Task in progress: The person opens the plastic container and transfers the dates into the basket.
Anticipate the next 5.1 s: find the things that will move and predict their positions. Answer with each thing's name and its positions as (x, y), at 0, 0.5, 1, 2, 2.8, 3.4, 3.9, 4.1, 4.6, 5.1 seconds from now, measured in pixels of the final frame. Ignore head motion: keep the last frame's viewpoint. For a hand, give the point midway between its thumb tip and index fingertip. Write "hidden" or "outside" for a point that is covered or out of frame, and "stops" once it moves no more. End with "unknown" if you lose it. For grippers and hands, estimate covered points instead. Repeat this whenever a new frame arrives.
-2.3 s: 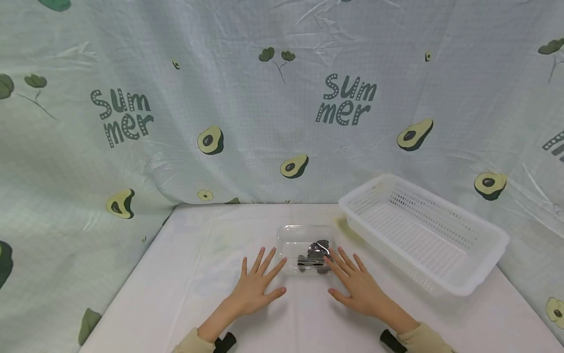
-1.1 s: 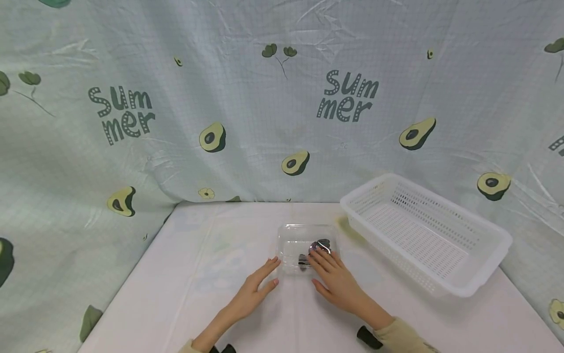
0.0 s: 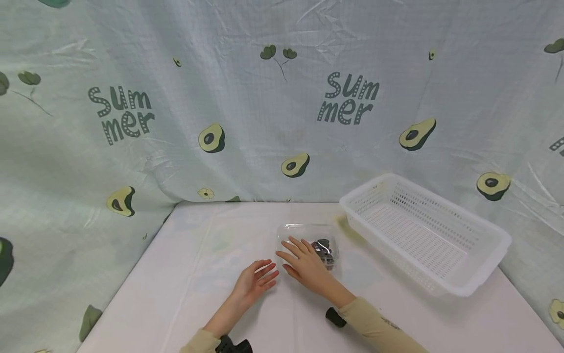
left hand: (264, 261) (266, 259) (270, 260) (272, 260) (272, 261) stops
right hand: (277, 260) (273, 259) (273, 259) (278, 262) (279, 260) (280, 263) (295, 264) (307, 265) (325, 264) (331, 262)

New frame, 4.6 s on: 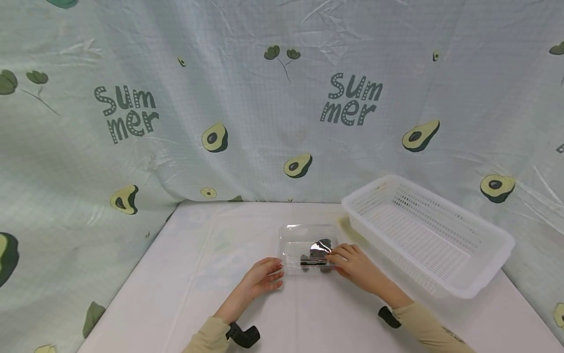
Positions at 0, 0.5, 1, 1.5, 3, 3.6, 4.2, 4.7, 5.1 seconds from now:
left hand: (277, 260) (277, 260) (278, 260) (277, 260) (272, 253) (286, 241) (297, 252) stops
right hand: (326, 263) (332, 261) (335, 241) (335, 206) (343, 204) (336, 231) (316, 249) (308, 258) (303, 262)

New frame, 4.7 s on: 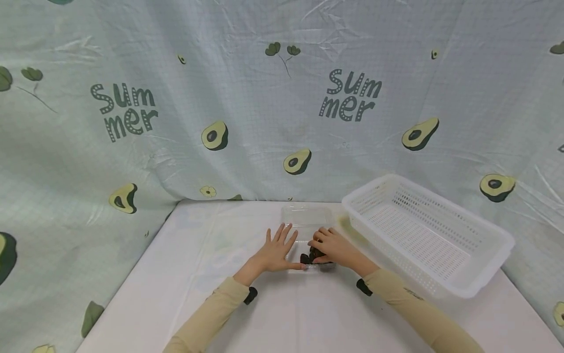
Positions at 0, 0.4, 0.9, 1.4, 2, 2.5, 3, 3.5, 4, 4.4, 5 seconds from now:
dark brown date: (304, 259) (305, 258) (305, 257) (305, 256) (309, 248) (318, 242) (333, 234) (363, 223) (397, 205) (405, 198) (411, 205)
right hand: (308, 254) (303, 259) (301, 261) (300, 259) (303, 250) (314, 244) (328, 235) (358, 224) (389, 207) (402, 200) (408, 207)

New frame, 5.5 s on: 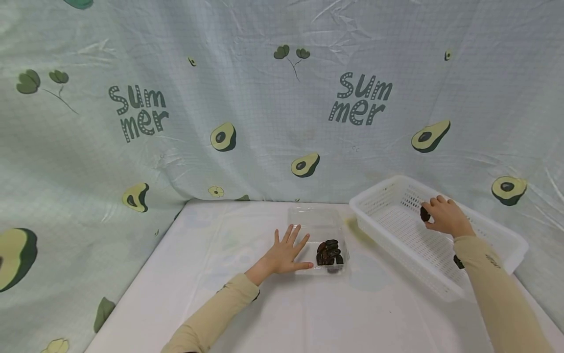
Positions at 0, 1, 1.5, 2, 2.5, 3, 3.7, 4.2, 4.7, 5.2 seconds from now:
dark brown date: (425, 214) (414, 227) stops
right hand: (421, 216) (414, 215) (396, 214) (371, 223) (339, 239) (324, 245) (315, 248) (315, 251) stops

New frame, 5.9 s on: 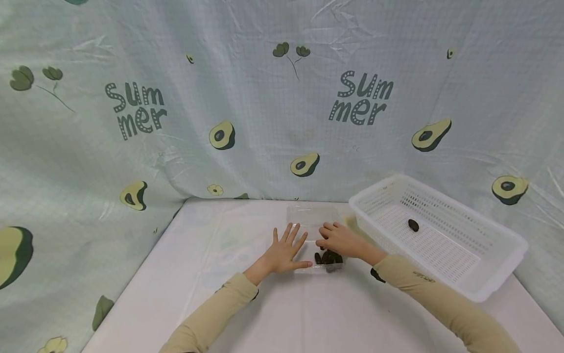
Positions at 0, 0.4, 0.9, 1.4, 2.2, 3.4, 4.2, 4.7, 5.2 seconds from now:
reddish-brown date: (323, 247) (329, 245) (344, 235) (370, 227) (408, 208) (420, 209) (424, 214) (422, 232) (422, 232)
right hand: (318, 247) (327, 243) (341, 234) (366, 227) (406, 209) (419, 210) (421, 214) (425, 215) (427, 213)

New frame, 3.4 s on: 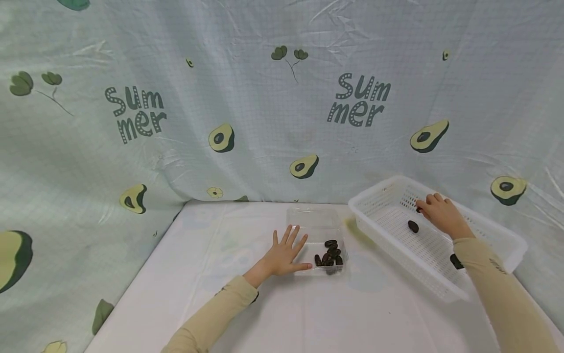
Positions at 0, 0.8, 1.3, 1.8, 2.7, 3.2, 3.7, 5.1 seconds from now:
reddish-brown date: (419, 210) (423, 215) (421, 232) stops
right hand: (418, 211) (420, 215) (424, 215) (426, 214) (392, 214) (358, 225) (333, 246) (313, 262)

